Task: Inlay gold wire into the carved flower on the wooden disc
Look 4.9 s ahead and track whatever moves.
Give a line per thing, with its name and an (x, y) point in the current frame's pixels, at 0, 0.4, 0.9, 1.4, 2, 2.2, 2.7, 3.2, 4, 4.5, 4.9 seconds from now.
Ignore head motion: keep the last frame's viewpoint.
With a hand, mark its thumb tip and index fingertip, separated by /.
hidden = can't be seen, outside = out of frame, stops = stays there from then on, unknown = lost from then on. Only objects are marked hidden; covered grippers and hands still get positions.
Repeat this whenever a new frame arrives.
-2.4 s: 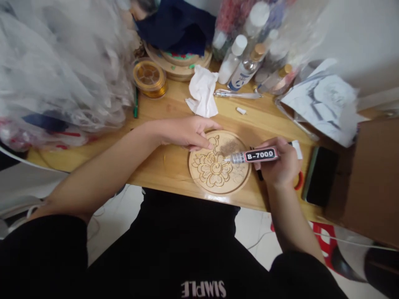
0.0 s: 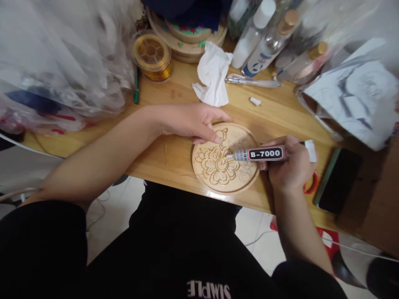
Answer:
right hand: (283, 141)/(268, 147) (283, 141)/(267, 147) (283, 141)/(268, 147) (285, 142)/(268, 147) (283, 141)/(268, 148) (282, 142)/(269, 149) (283, 141)/(269, 148) (288, 141)/(271, 147) stops

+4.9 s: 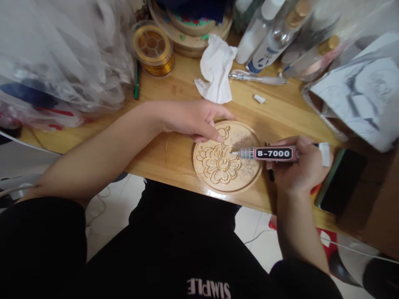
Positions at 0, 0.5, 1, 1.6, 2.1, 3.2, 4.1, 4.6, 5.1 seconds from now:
B-7000 glue tube: (277, 154) (276, 155) (275, 155) (273, 156) (276, 155) (291, 155) (276, 157) (278, 155) (281, 155)
right hand: (295, 142)/(279, 150) (294, 143)/(280, 150) (293, 142)/(278, 151) (291, 140)/(275, 149) (293, 142)/(279, 150) (313, 140)/(291, 149) (294, 142)/(281, 151) (298, 143)/(283, 149) (299, 144)/(284, 149)

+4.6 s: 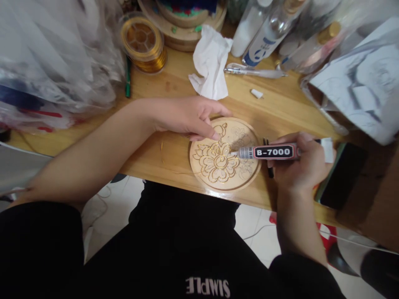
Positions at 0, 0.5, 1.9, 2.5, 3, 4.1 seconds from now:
B-7000 glue tube: (277, 151) (279, 151) (275, 154) (303, 145) (343, 137) outside
small white glue cap: (257, 93) (257, 93) (257, 93) (257, 93) (257, 93) (396, 91)
left hand: (219, 142)/(236, 126) (218, 143)/(235, 128) (218, 144)/(231, 129) (221, 143)/(238, 127) (205, 73)/(209, 51) unknown
right hand: (297, 138)/(281, 146) (297, 140)/(283, 145) (291, 139)/(279, 147) (333, 120)/(301, 138) (377, 110)/(343, 131) outside

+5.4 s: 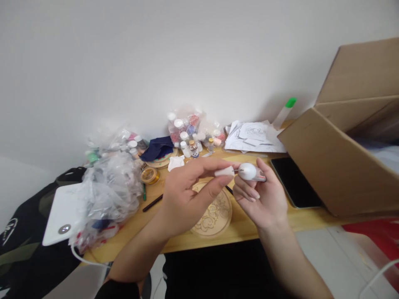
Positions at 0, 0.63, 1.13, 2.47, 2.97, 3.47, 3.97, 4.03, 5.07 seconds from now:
B-7000 glue tube: (252, 173) (260, 174) (283, 177) hidden (225, 159) stops
small white glue cap: (225, 172) (226, 173) (227, 175) hidden (202, 163) stops
black tweezers: (230, 190) (230, 190) (230, 190) (230, 190) (230, 190) (239, 197) (239, 182) (240, 194) (253, 230)
strand of gold wire: hidden hidden hidden hidden hidden hidden (211, 185) (209, 189) (235, 269)
left hand: (230, 178)/(236, 168) (230, 176)/(239, 172) (229, 178)/(241, 177) unknown
right hand: (253, 158)/(259, 177) (266, 156)/(260, 171) (304, 154)/(281, 171) (264, 145)/(252, 155) (222, 185)/(227, 186) (227, 186)/(230, 188) (233, 166)/(230, 178) (238, 170)/(226, 186) (241, 230)/(242, 238)

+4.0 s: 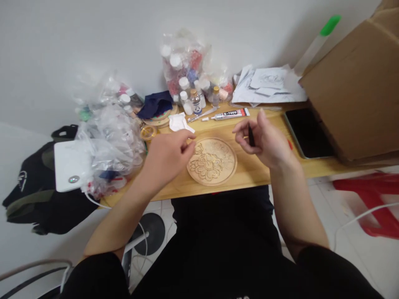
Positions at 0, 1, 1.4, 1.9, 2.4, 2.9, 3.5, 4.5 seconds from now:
black tweezers: (251, 135) (262, 175) (236, 161) (237, 149) stops
strand of gold wire: (215, 138) (238, 204) (228, 202) (223, 183) stops
left hand: (193, 144)/(196, 142) (207, 174)/(213, 168) (215, 159)/(218, 152) (194, 153)/(198, 153) (199, 158)/(203, 156) (200, 161)/(206, 158) stops
right hand: (253, 104)/(235, 132) (247, 175)/(247, 183) (228, 158)/(220, 158) (225, 148)/(221, 150) stops

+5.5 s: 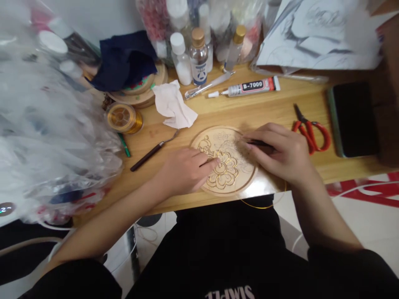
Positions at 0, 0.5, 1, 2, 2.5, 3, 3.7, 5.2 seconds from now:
black tweezers: (262, 145) (310, 152) (263, 163) (270, 148) (270, 150) (270, 151) (270, 151) hidden
strand of gold wire: (257, 207) (251, 229) (237, 245) (256, 211) (253, 206) (254, 207) (255, 208) (258, 213)
left hand: (211, 166)/(218, 163) (216, 173)/(217, 163) (216, 171)/(216, 163) (212, 168)/(216, 163) (209, 163)/(217, 156) (206, 162)/(215, 155) (207, 162)/(215, 157) (215, 173)/(217, 162)
right hand: (247, 145)/(242, 142) (307, 137)/(307, 130) (240, 185)/(245, 156) (255, 149)/(252, 144) stops

